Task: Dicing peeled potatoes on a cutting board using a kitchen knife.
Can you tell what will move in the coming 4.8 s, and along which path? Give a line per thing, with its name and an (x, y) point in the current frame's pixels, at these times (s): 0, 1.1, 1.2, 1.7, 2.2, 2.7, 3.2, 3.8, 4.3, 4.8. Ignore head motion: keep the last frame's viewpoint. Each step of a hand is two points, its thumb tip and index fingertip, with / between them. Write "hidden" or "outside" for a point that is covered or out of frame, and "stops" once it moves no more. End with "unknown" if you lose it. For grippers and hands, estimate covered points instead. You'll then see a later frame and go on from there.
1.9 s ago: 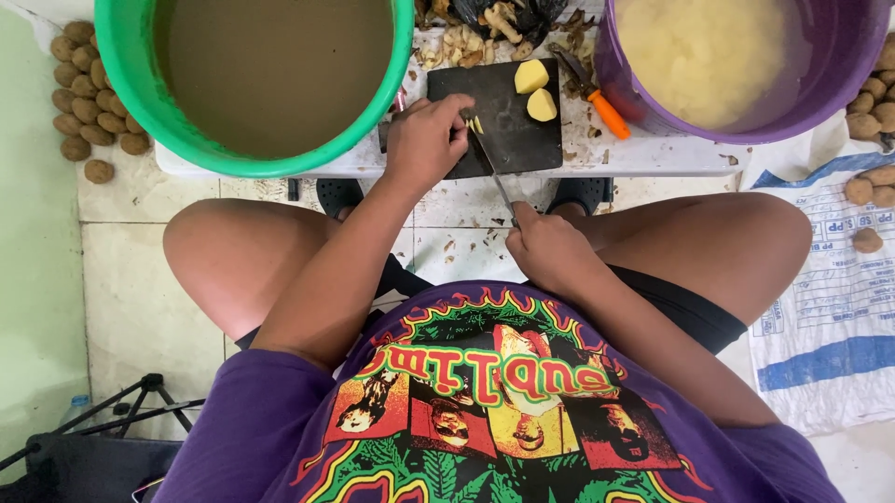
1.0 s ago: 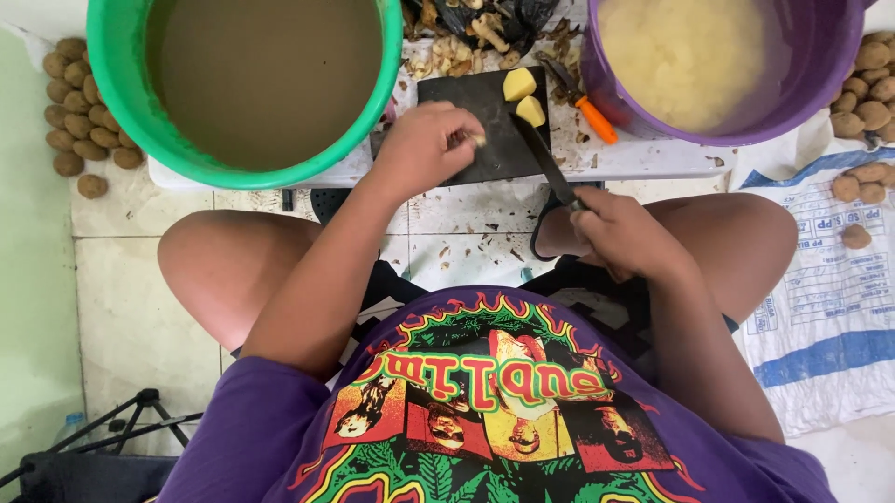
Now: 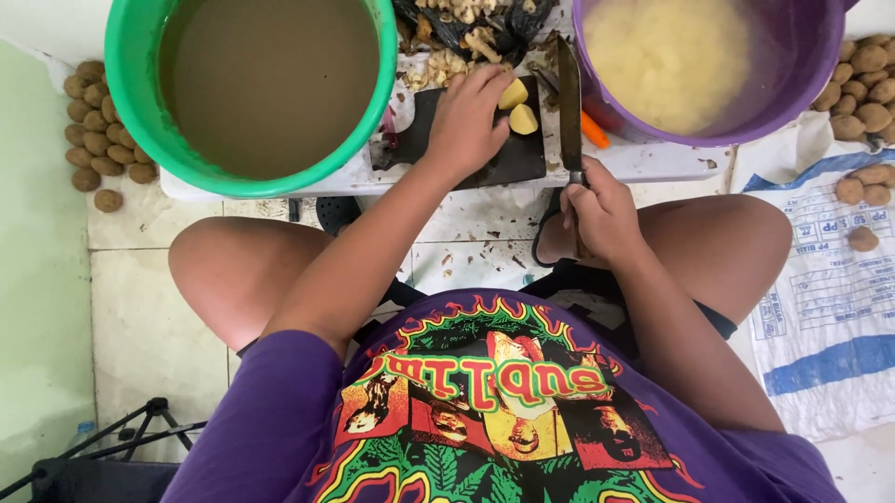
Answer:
kitchen knife: (572, 147) (527, 162) (517, 166) (501, 177) (502, 176) (503, 180) (501, 181) (508, 173) (495, 184) (492, 183)
peeled potato chunk: (512, 94) (472, 134) (473, 131) (465, 130) (465, 132) (465, 131) (465, 131) (456, 155) stops
left hand: (498, 122)/(511, 75) (479, 152)/(476, 135) (475, 150)/(469, 134) (462, 138)/(460, 132) (465, 140)/(461, 133) (463, 161)/(480, 123) (467, 145)/(465, 113) (448, 166)/(451, 154) (449, 156)/(450, 146) (454, 159)/(451, 149)
right hand: (579, 194)/(563, 164) (537, 219)/(538, 182) (530, 223)/(529, 186) (516, 224)/(515, 189) (520, 223)/(521, 194) (521, 226)/(526, 190) (517, 224)/(527, 192) (526, 215)/(528, 186) (517, 225)/(520, 194) (515, 228)/(515, 197)

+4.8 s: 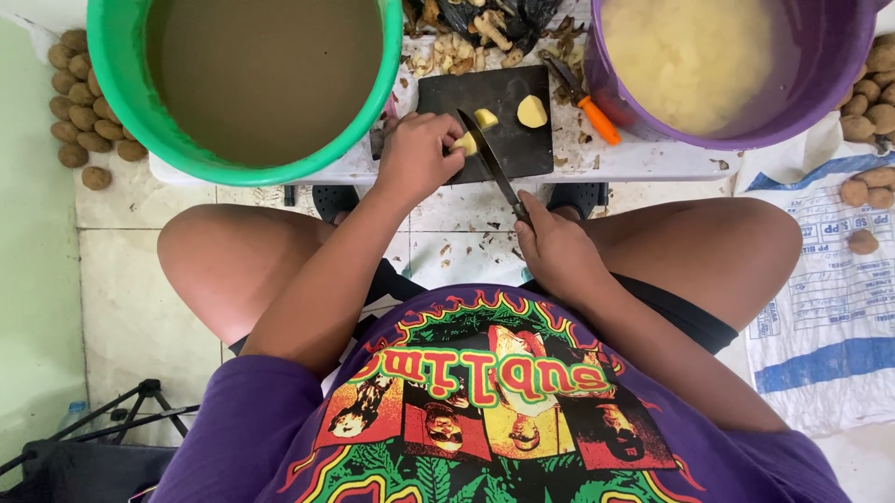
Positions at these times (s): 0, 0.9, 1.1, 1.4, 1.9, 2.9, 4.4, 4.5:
kitchen knife: (499, 177) (496, 181) (501, 186) (502, 191) (530, 178) (523, 174) (511, 181) (510, 183)
thin potato slice: hidden hidden hidden hidden (483, 152) (507, 243) hidden hidden
left hand: (460, 152)/(458, 141) (461, 152)/(462, 126) (464, 151)/(475, 130) (465, 151)/(472, 125) (487, 178)/(475, 152) (510, 227)/(516, 234) (463, 146)/(463, 129) (463, 146)/(464, 129)
right hand: (522, 224)/(522, 192) (517, 230)/(522, 199) (520, 231)/(524, 200) (524, 239)/(528, 205) (551, 231)/(556, 198) (546, 219)/(550, 195) (534, 222)/(535, 197) (534, 223)/(535, 197)

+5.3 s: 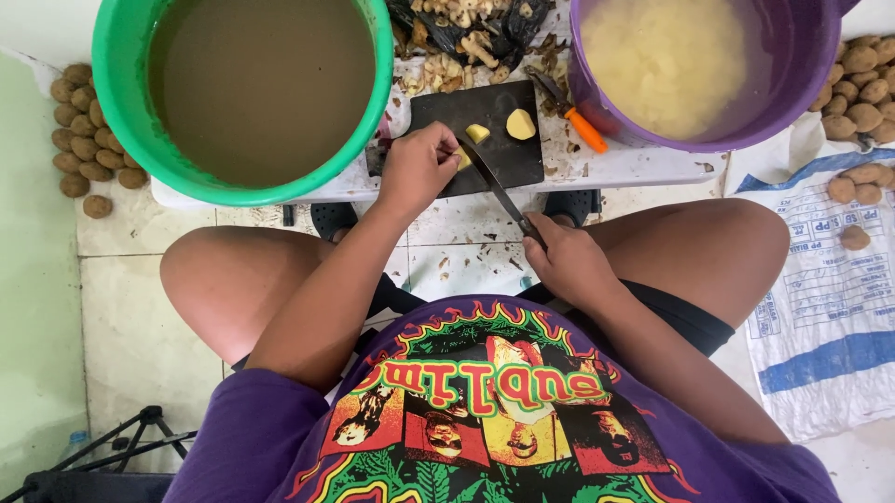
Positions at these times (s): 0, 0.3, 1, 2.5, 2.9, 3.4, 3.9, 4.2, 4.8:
kitchen knife: (505, 198) (504, 198) (502, 199) (529, 197) (522, 198) (519, 201) (517, 201) (519, 204) (492, 173)
thin potato slice: hidden hidden hidden (476, 154) (488, 149) (469, 126) (474, 125) (479, 183) hidden
left hand: (454, 161)/(452, 150) (453, 161)/(451, 151) (457, 164)/(462, 132) (469, 153)/(473, 155) (482, 156)/(486, 148) (451, 128)/(463, 125) (461, 132)/(463, 124) (477, 156)/(480, 171) (524, 214)/(519, 142)
right hand: (527, 239)/(530, 214) (526, 239)/(529, 215) (526, 243)/(532, 220) (552, 241)/(553, 210) (544, 240)/(546, 212) (542, 240)/(543, 213) (540, 241)/(541, 213) stops

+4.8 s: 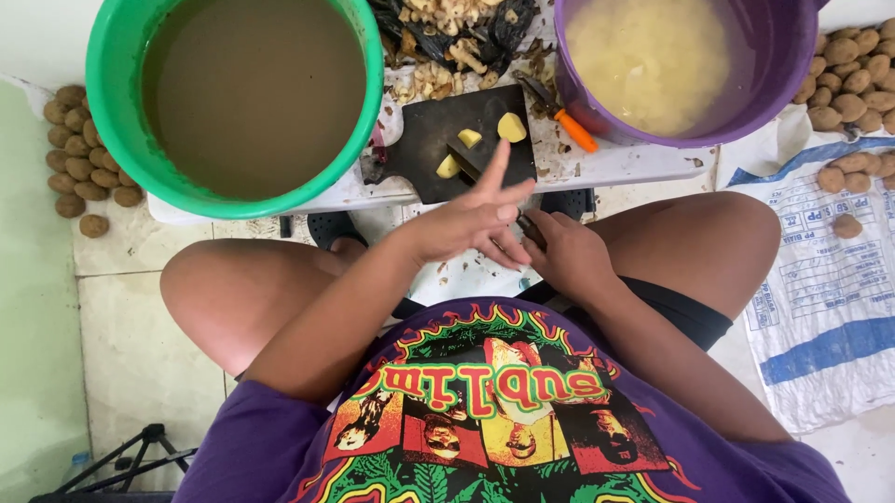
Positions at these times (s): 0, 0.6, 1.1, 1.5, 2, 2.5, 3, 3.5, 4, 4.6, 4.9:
kitchen knife: (482, 176) (502, 193) (494, 201) (493, 205) (491, 209) (491, 210) (496, 212) (502, 214) (510, 209) (493, 189) (509, 207)
thin potato slice: hidden hidden hidden hidden hidden hidden hidden (456, 163) (475, 168) hidden hidden
left hand: (513, 215)/(507, 145) (443, 163)/(442, 158) (443, 164)/(442, 159) (443, 164)/(443, 160) (442, 165)/(442, 159) (448, 165)/(459, 150) (447, 165)/(448, 161) (450, 166)/(451, 160) (461, 166)/(467, 170) (532, 271)/(528, 147) (476, 189)/(481, 158)
right hand: (526, 241)/(531, 212) (523, 235)/(527, 210) (516, 242)/(521, 218) (516, 251)/(521, 229) (515, 253)/(521, 233) (512, 253)/(518, 232) (519, 257)/(526, 237) (528, 262)/(534, 235) (529, 252)/(536, 223) (527, 262)/(529, 220) (526, 250)/(532, 220)

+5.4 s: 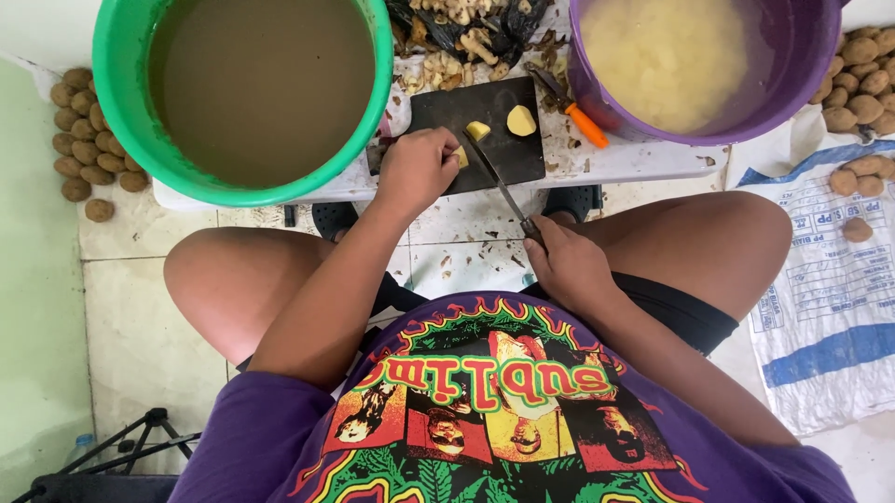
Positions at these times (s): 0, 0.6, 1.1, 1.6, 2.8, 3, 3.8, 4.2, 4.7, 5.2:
kitchen knife: (508, 194) (508, 191) (508, 190) (503, 196) (505, 203) (503, 202) (505, 203) (515, 205) (528, 186) (504, 183)
thin potato slice: hidden hidden hidden hidden hidden hidden hidden (471, 154) (477, 148) (708, 53)
left hand: (451, 158)/(451, 154) (464, 166)/(454, 148) (448, 144)/(448, 146) (455, 159)/(449, 156) (456, 158)/(453, 154) (455, 157)/(453, 150) (459, 153)/(469, 149) (461, 153)/(473, 146) (460, 150)/(474, 146) (503, 244)/(552, 147)
right hand: (529, 241)/(534, 217) (530, 239)/(533, 218) (529, 237)/(534, 215) (527, 243)/(530, 219) (528, 252)/(535, 232) (522, 247)/(530, 228) (526, 253)/(535, 233) (546, 259)/(552, 239) (552, 234)/(552, 211) (546, 242)/(545, 220)

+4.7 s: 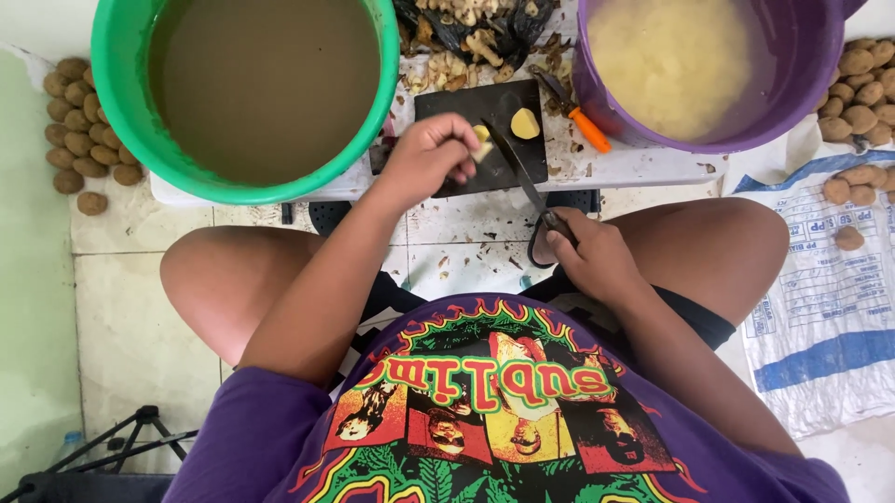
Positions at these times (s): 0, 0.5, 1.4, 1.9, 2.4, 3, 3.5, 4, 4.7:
kitchen knife: (530, 189) (506, 185) (506, 185) (503, 192) (505, 196) (501, 196) (506, 202) (529, 212) (529, 209)
thin potato slice: (481, 149) (714, 59) hidden hidden hidden hidden hidden hidden hidden
left hand: (464, 151)/(478, 148) (509, 245)/(556, 150) (460, 162)/(456, 157) (458, 159)/(456, 154) (458, 159)/(457, 154) (457, 159)/(457, 155) (462, 158)/(468, 139) (464, 164)/(462, 145) (466, 163)/(465, 146)
right hand: (554, 236)/(554, 214) (547, 244)/(546, 223) (530, 228)/(533, 209) (526, 232)/(530, 214) (525, 242)/(532, 223) (520, 233)/(526, 216) (528, 250)/(537, 228) (558, 254)/(554, 239) (563, 239)/(550, 233)

